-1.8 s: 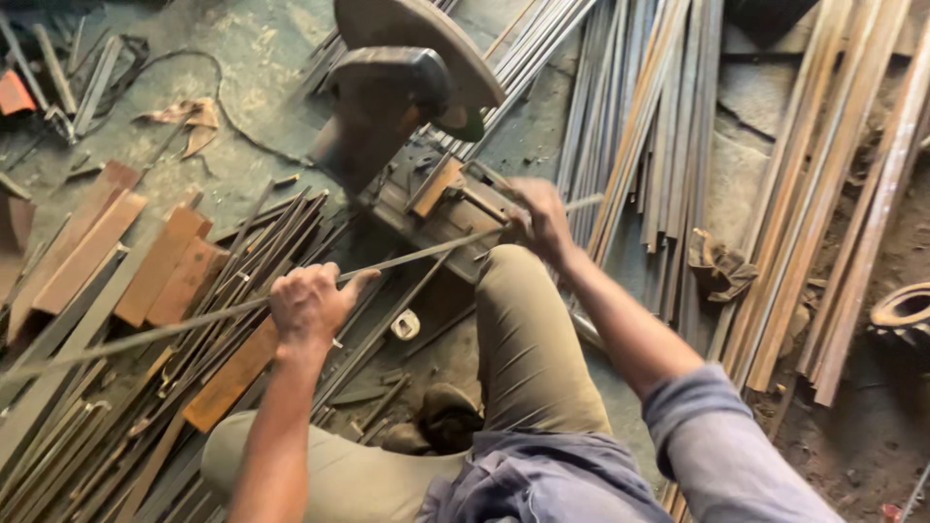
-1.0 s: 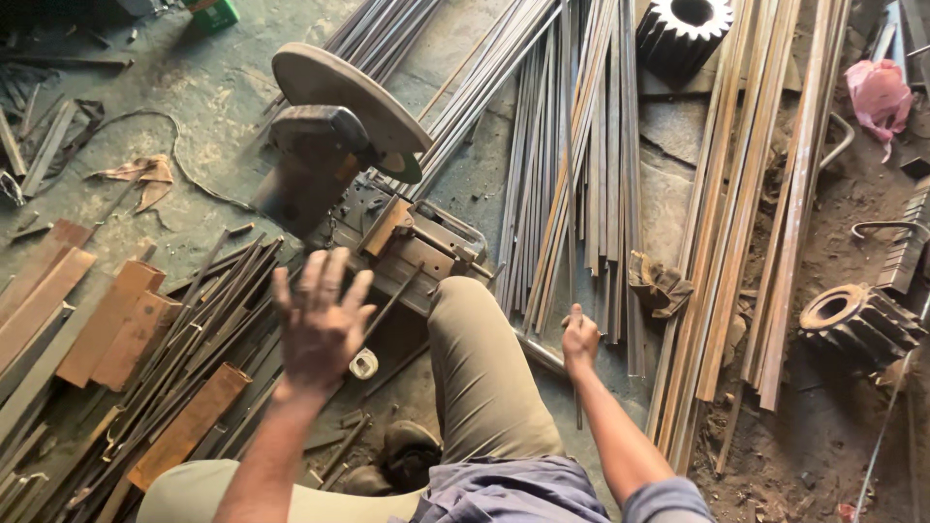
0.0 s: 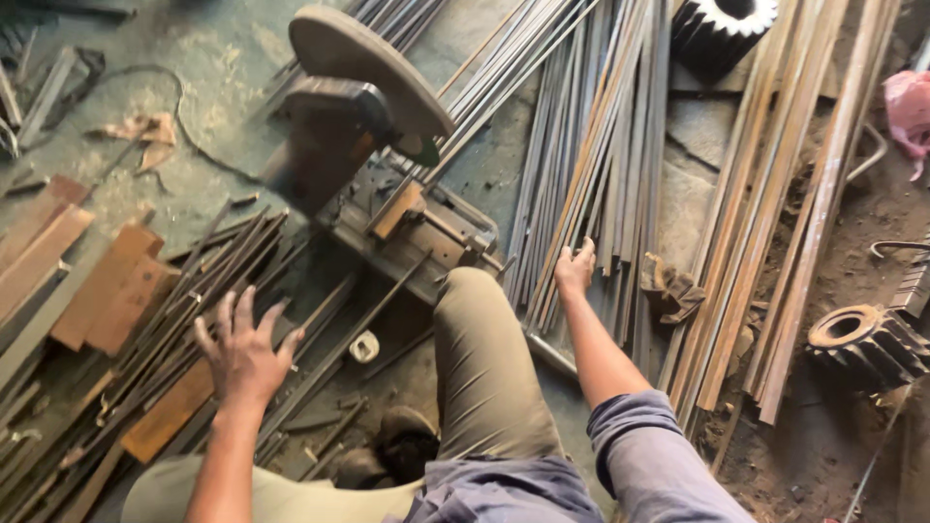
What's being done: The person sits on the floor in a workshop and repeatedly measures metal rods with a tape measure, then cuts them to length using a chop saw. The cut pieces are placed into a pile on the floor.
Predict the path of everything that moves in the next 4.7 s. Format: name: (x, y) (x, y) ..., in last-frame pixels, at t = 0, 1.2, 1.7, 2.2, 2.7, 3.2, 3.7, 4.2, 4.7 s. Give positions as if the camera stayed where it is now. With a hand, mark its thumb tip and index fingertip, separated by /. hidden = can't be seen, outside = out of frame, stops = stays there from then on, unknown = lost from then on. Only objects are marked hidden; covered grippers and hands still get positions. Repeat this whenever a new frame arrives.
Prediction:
long thin metal rod: (331, 363) (265, 440) (282, 475) outside outside outside outside (309, 354) (318, 369)
left hand: (299, 335)/(279, 308) (315, 440)/(300, 442) (354, 382)/(354, 388) unknown
right hand: (566, 245)/(589, 233) (484, 245)/(469, 232) (402, 411)/(385, 410) (405, 382)/(393, 377) (412, 329)/(406, 326) (385, 321)/(381, 322) (407, 280)/(394, 285) (416, 320)/(408, 316) (409, 311)/(405, 314)

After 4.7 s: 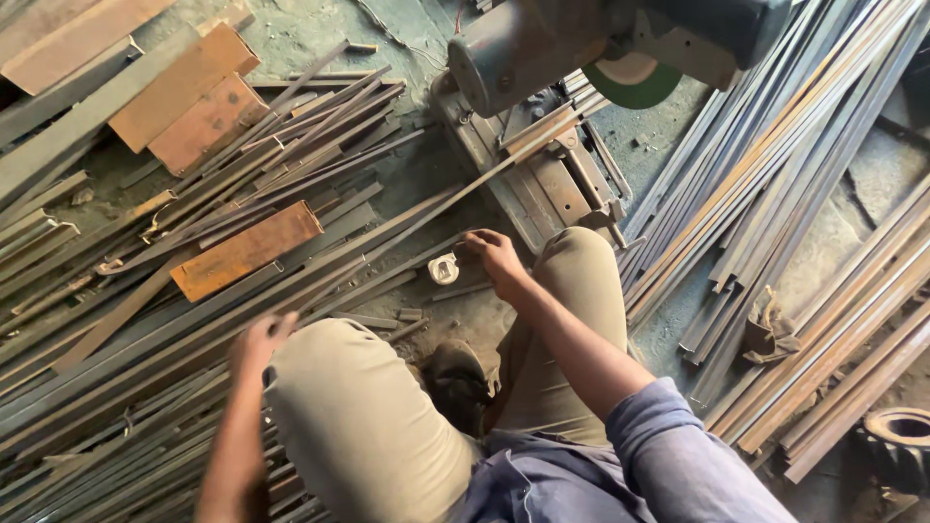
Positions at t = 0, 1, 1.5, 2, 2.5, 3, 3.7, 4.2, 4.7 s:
long thin metal rod: (363, 264) (368, 263) (367, 274) (362, 272) (471, 184) stops
small tape measure: (443, 269) (453, 273) (440, 285) (454, 288) (384, 257) (427, 232) (404, 207) (390, 213) (301, 271)
left hand: (296, 313)/(285, 321) (383, 262)/(369, 262) (369, 271)/(366, 292) (360, 265)/(355, 264) (398, 293)/(409, 214) (455, 246)/(445, 200) (436, 211)/(420, 206) (427, 216)/(408, 195) (331, 271)/(322, 269)
right hand: (469, 237)/(462, 238) (453, 299)/(442, 272) (447, 301)/(434, 275) (447, 294)/(454, 273) (396, 256)/(392, 238) (516, 195)/(524, 180) (592, 143)/(584, 140) (618, 134)/(599, 139) (767, 76)/(755, 79)

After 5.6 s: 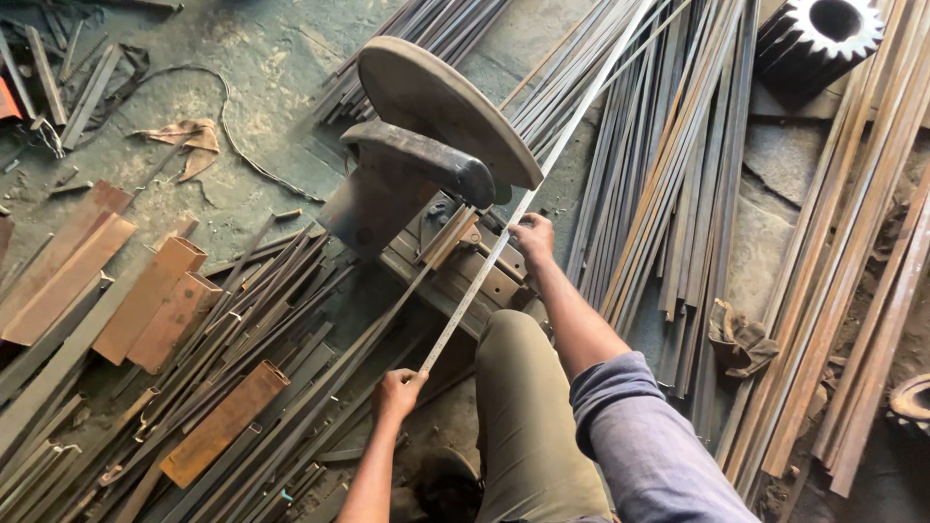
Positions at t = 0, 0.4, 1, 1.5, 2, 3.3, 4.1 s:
long thin metal rod: (371, 334) (371, 334) (371, 334) (272, 428) (264, 444) (289, 424) (333, 343)
small tape measure: (410, 384) (406, 379) (346, 367) (311, 389) (311, 394) (314, 389) (323, 385)
left hand: (426, 371)/(417, 379) (423, 371)/(413, 377) (363, 357)/(345, 355) (334, 372)/(319, 372) (333, 380)/(319, 380) (334, 373)/(323, 377) (348, 377)/(335, 373)
right hand: (510, 228)/(515, 219) (507, 227)/(514, 219) (491, 247)/(494, 231) (435, 331)/(423, 323) (354, 359)/(354, 352) (425, 331)/(424, 326) (473, 223)/(454, 226)

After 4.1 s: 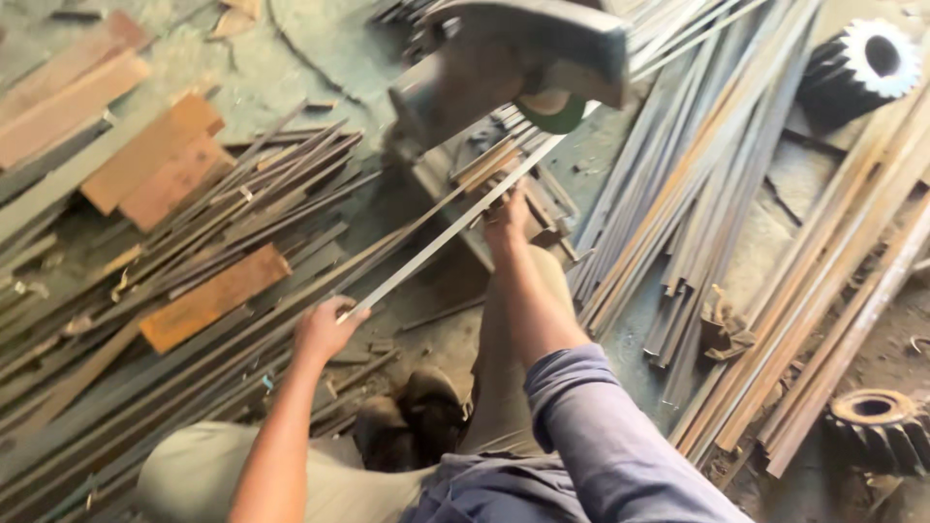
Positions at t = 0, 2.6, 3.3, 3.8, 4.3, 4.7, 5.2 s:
long thin metal rod: (356, 273) (349, 290) (338, 280) (357, 271) (360, 264) stops
small tape measure: (340, 315) (471, 281) stops
chop saw: (516, 58) hidden hidden (505, 89) (521, 124) (519, 132) (512, 137)
left hand: (367, 313)/(351, 305) (355, 292)/(335, 295) (348, 267)/(335, 290) (369, 257)/(355, 279) (372, 249)/(359, 266) stops

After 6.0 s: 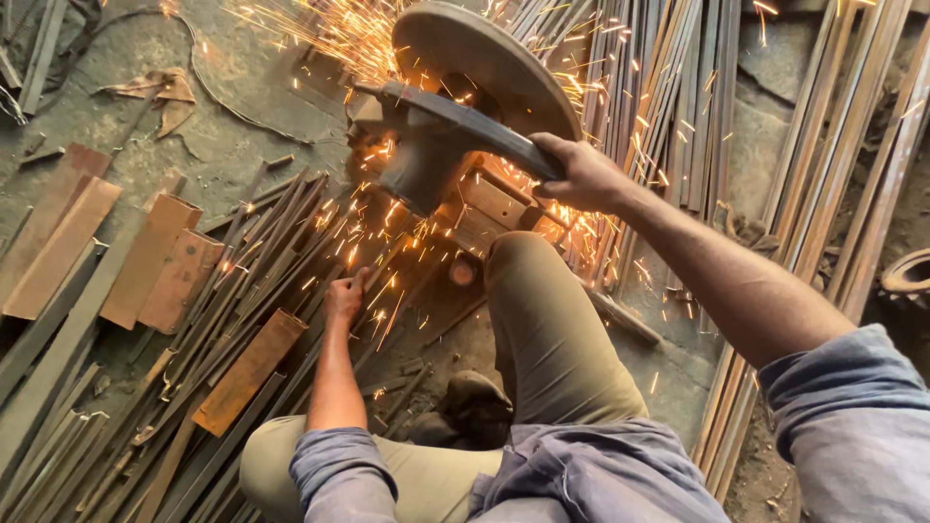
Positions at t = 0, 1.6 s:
long thin metal rod: (359, 283) (333, 329)
chop saw: (458, 119) (406, 53)
left hand: (369, 266)/(362, 287) (331, 347)/(316, 359)
right hand: (536, 192)/(529, 141) (475, 56)/(464, 18)

